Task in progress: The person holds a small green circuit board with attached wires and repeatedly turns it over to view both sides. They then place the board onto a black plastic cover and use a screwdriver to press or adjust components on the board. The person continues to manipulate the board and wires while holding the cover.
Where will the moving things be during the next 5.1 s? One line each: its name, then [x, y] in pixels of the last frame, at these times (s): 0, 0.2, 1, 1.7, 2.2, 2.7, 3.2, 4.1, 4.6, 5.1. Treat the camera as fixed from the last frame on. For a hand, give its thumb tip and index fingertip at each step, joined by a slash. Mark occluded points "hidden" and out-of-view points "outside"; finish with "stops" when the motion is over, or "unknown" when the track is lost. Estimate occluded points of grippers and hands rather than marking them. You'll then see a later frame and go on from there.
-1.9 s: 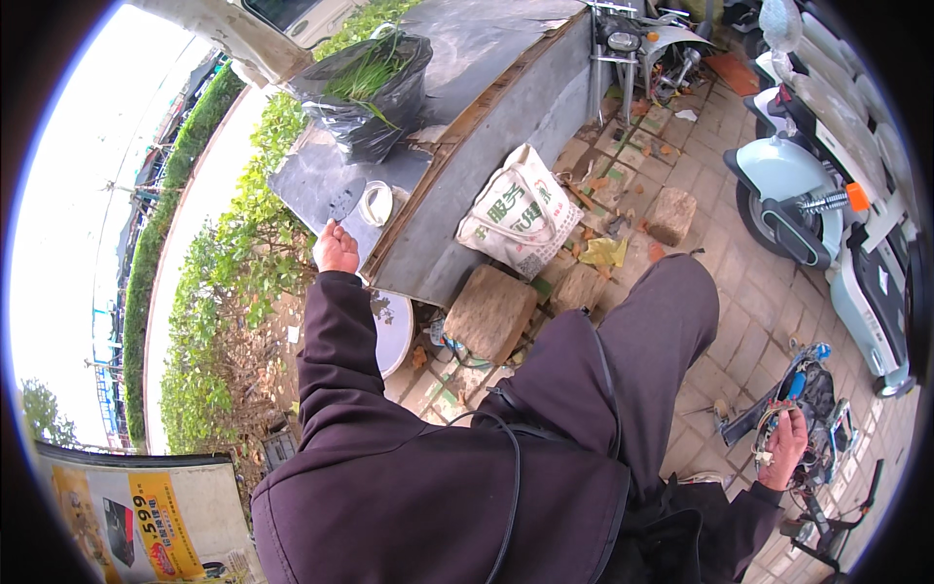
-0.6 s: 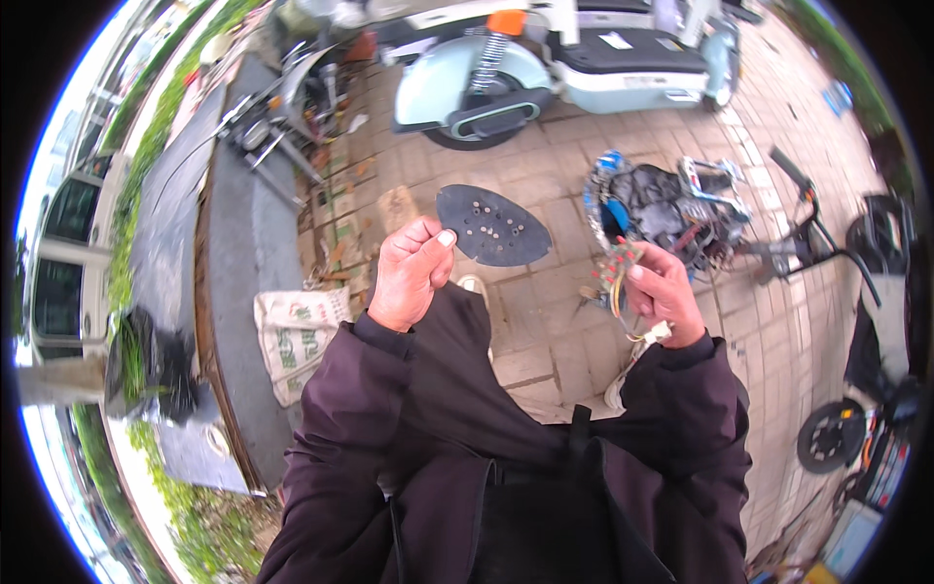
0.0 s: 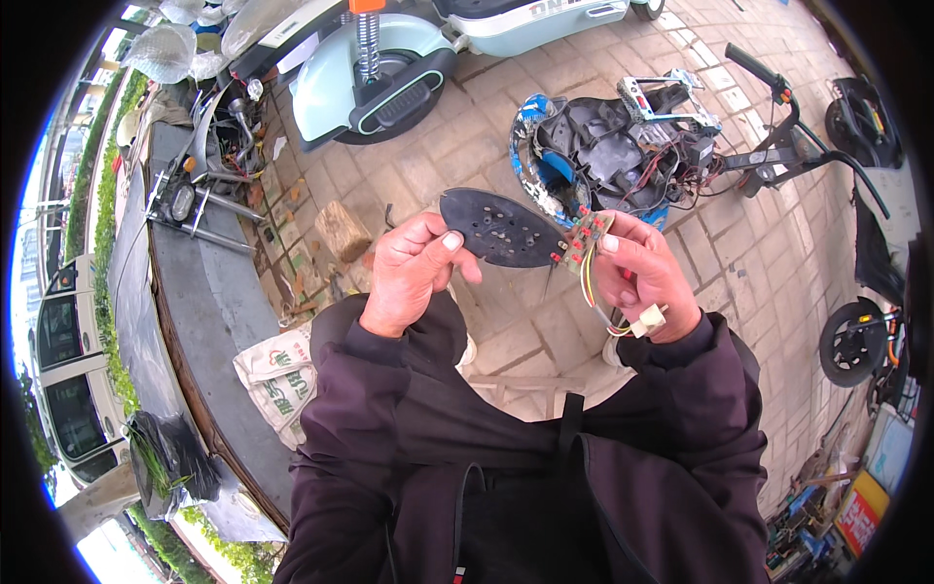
black oval plastic cover: [504, 229] [502, 229] [491, 239] [489, 243] [491, 249] [509, 249] [509, 241] stops
green circuit board with wires: [582, 239] [576, 238] [552, 263] [537, 277] [543, 269] [559, 249] [563, 237] stops
red-handled screwdriver: [626, 273] [621, 273] [601, 281] [583, 305] [588, 294] [597, 277] [605, 261] [602, 261] [611, 254] hidden
left hand: [451, 231]/[455, 242] [452, 232]/[452, 245] [422, 212]/[469, 229] [453, 235]/[473, 211] [454, 235]/[481, 227] [465, 239]/[465, 271] [473, 245]/[483, 257] [487, 254]/[488, 260] [490, 254]/[490, 262] [493, 258]/[495, 263]
right hand: [604, 237]/[583, 234] [597, 238]/[585, 239] [562, 291]/[565, 240] [557, 298]/[552, 256] [557, 290]/[557, 244] [566, 247]/[562, 246] [576, 233]/[569, 242] [574, 230]/[565, 235] [581, 224]/[567, 223] [579, 231]/[562, 217]

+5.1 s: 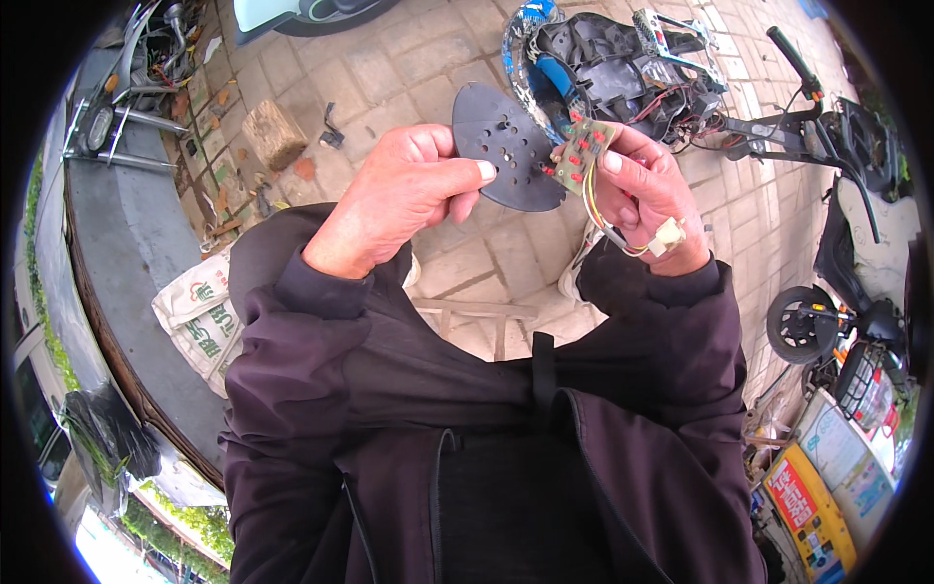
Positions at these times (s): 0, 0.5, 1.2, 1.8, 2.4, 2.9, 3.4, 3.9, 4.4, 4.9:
black oval plastic cover: [508, 147] [507, 148] [505, 148] [511, 154] [516, 150] [529, 144] [534, 147] [531, 152] [534, 155] [532, 162]
green circuit board with wires: [579, 153] [577, 160] [581, 161] [538, 157] [539, 162] [554, 163] [551, 166] [539, 162] [535, 161] [533, 172]
red-handled screwdriver: hidden hidden hidden [599, 184] [583, 190] [595, 209] [594, 211] [608, 196] [613, 189] [618, 182]
left hand: [486, 166]/[485, 174] [486, 170]/[481, 180] [486, 169]/[481, 181] [504, 183]/[499, 189] [507, 181]/[504, 189] [520, 184]/[524, 177] [516, 190]/[518, 192] [510, 177]/[507, 187] [508, 168]/[497, 184] [527, 167]/[516, 171]
right hand: [605, 153]/[578, 131] [604, 163]/[568, 130] [606, 170]/[569, 128] [543, 192]/[554, 152] [540, 187]/[558, 147] [551, 191]/[577, 145] [545, 188]/[571, 144] [562, 173]/[579, 143] [566, 166]/[556, 158] [564, 176]/[561, 171]

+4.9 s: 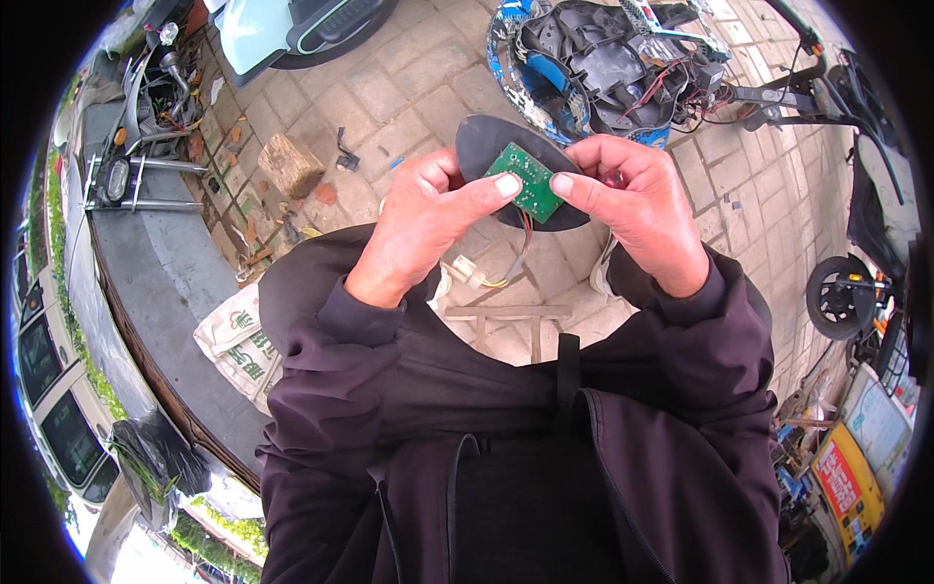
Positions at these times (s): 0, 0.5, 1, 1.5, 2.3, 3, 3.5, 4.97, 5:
black oval plastic cover: [522, 172] [512, 187] [508, 180] [511, 185] [451, 97] [479, 93] [486, 96] [507, 125] [508, 125]
green circuit board with wires: [525, 182] [515, 196] [512, 186] [512, 188] [445, 93] [476, 93] [481, 98] [496, 120] [497, 120]
red-handled screwdriver: [614, 180] hidden hidden hidden [580, 183] hidden hidden [611, 164] [610, 164]
small dark screws: hidden hidden hidden hidden hidden [497, 162] [499, 166] [497, 181] [496, 181]
left hand: [515, 179]/[510, 182] [516, 193]/[525, 172] [505, 185]/[514, 168] [504, 183]/[514, 172] [414, 87]/[469, 94] [453, 89]/[506, 92] [459, 92]/[508, 86] [478, 105]/[523, 113] [478, 105]/[523, 112]
right hand: [556, 182]/[556, 176] [544, 188]/[545, 188] [550, 176]/[542, 168] [547, 174]/[541, 169] [533, 178]/[538, 170] [513, 185]/[514, 165] [511, 193]/[518, 174] [569, 152]/[559, 165] [567, 153]/[558, 168]

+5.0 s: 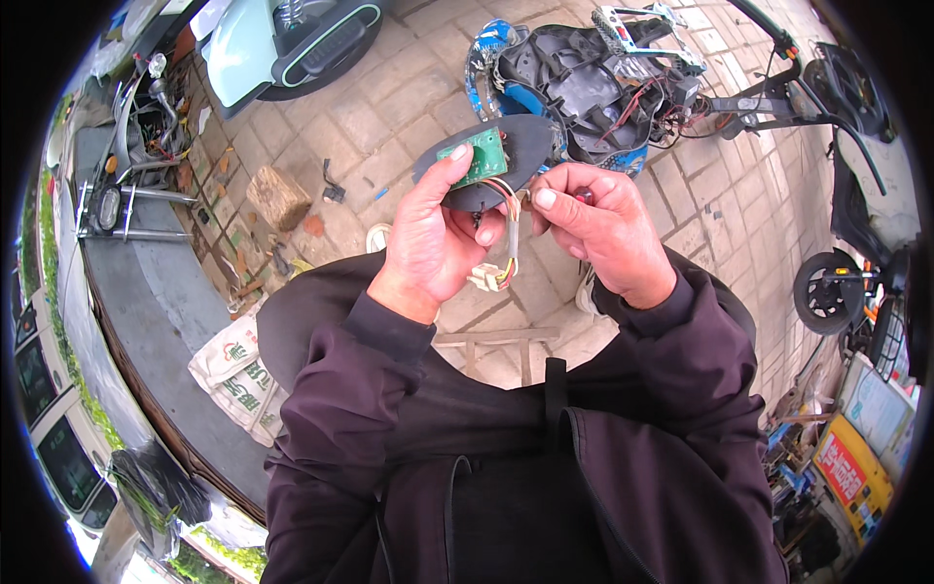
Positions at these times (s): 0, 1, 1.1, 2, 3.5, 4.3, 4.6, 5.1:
black oval plastic cover: [486, 162] [460, 145] [461, 145] [470, 149] [478, 151] [466, 145] [467, 146] [481, 148]
green circuit board with wires: [476, 158] [451, 142] [452, 142] [461, 145] [471, 147] [455, 143] [452, 145] [470, 147]
red-handled screwdriver: [585, 196] [559, 233] [560, 239] [543, 255] [541, 259] [546, 298] [542, 298] [548, 237]
small dark screws: [477, 218] [471, 198] [474, 199] [459, 211] [460, 214] [456, 210] [460, 210] [468, 213]
left hand: [457, 145]/[500, 148] [432, 132]/[484, 119] [432, 132]/[487, 119] [432, 133]/[501, 123] [440, 134]/[496, 119] [423, 131]/[490, 113] [420, 129]/[495, 112] [444, 131]/[512, 119]
right hand: [543, 189]/[535, 202] [509, 225]/[516, 210] [509, 229]/[515, 212] [505, 241]/[503, 228] [513, 229]/[511, 222] [531, 199]/[515, 218] [525, 210]/[509, 221] [496, 231]/[505, 219]

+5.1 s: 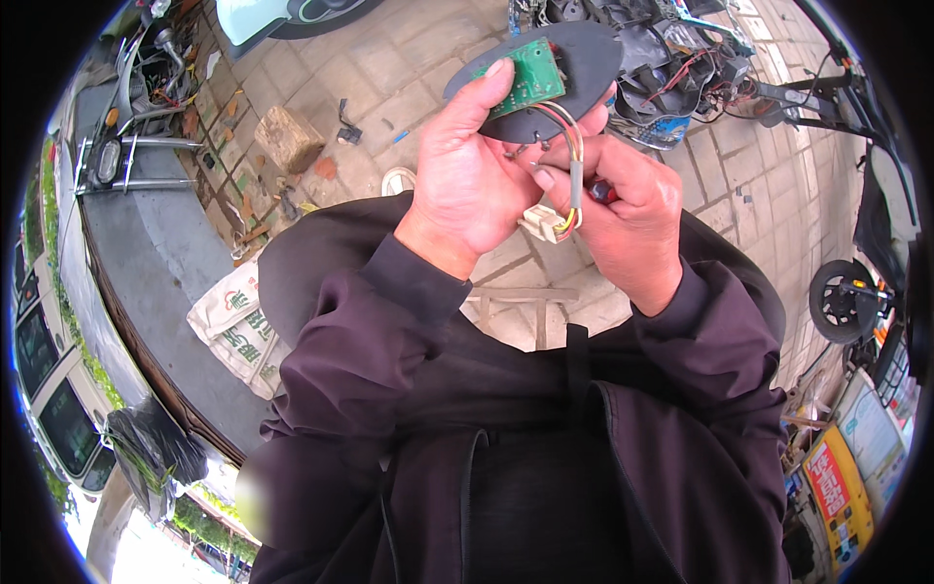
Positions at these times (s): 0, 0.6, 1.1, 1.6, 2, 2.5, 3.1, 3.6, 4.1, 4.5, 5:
black oval plastic cover: [536, 82] [540, 85] [551, 97] [550, 94] [544, 89] [546, 93] stops
green circuit board with wires: [522, 79] [528, 80] [541, 90] [539, 89] [531, 84] [534, 87] stops
red-handled screwdriver: [601, 191] [605, 198] [600, 193] [602, 195] [620, 200] [610, 186] [602, 192] [603, 180] [602, 181] [602, 189] [603, 199]
small dark screws: [514, 153] [512, 158] [520, 167] [522, 170] [517, 165] [518, 166] [522, 167] [523, 168] [526, 169] [522, 168] [517, 167]
left hand: [497, 55]/[570, 58] [496, 59]/[567, 59] [513, 68]/[574, 65] [510, 65]/[577, 64] [500, 62]/[564, 64] [506, 69]/[551, 64] [513, 72]/[566, 70] [508, 75]/[551, 71] [511, 74]/[552, 73] [520, 74]/[565, 70] [515, 69]/[574, 72]
right hand: [543, 177]/[555, 165] [549, 180]/[551, 154] [543, 173]/[548, 157] [548, 181]/[557, 169] [564, 181]/[563, 161] [562, 167]/[573, 150] [558, 170]/[555, 152] [563, 162]/[562, 148] [558, 157]/[572, 152] [541, 162]/[551, 152] [546, 187]/[544, 165]

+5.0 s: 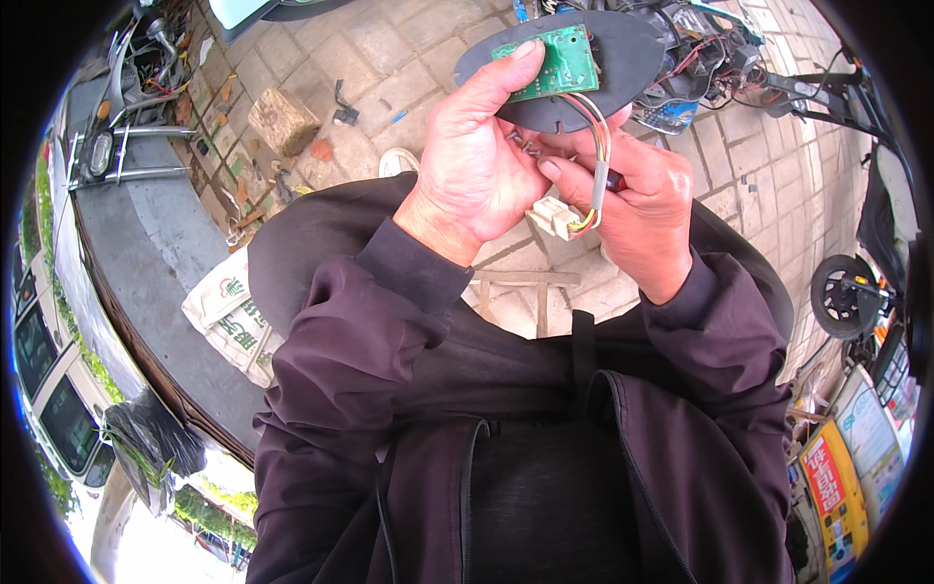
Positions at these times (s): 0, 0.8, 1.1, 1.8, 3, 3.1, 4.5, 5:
black oval plastic cover: [560, 70] [554, 76] [563, 90] [547, 83] [494, 46] stops
green circuit board with wires: [549, 63] [548, 72] [554, 82] [532, 80] [465, 48] [466, 48] [455, 44] [475, 45]
red-handled screwdriver: [614, 181] [684, 195] [673, 203] [646, 223] [695, 116] [694, 116] [650, 104] [684, 97]
left hand: [523, 41]/[586, 48] [531, 49]/[581, 57] [534, 59]/[580, 70] [505, 57]/[560, 66] [433, 29]/[518, 42] [434, 29]/[519, 43] [417, 28]/[501, 19] [444, 31]/[504, 25]
right hand: [554, 167]/[552, 144] [679, 108]/[669, 101] [646, 108]/[630, 114] [644, 107]/[613, 117] [724, 113]/[708, 98] [722, 112]/[705, 97] [689, 108]/[677, 117] [731, 111]/[719, 117]

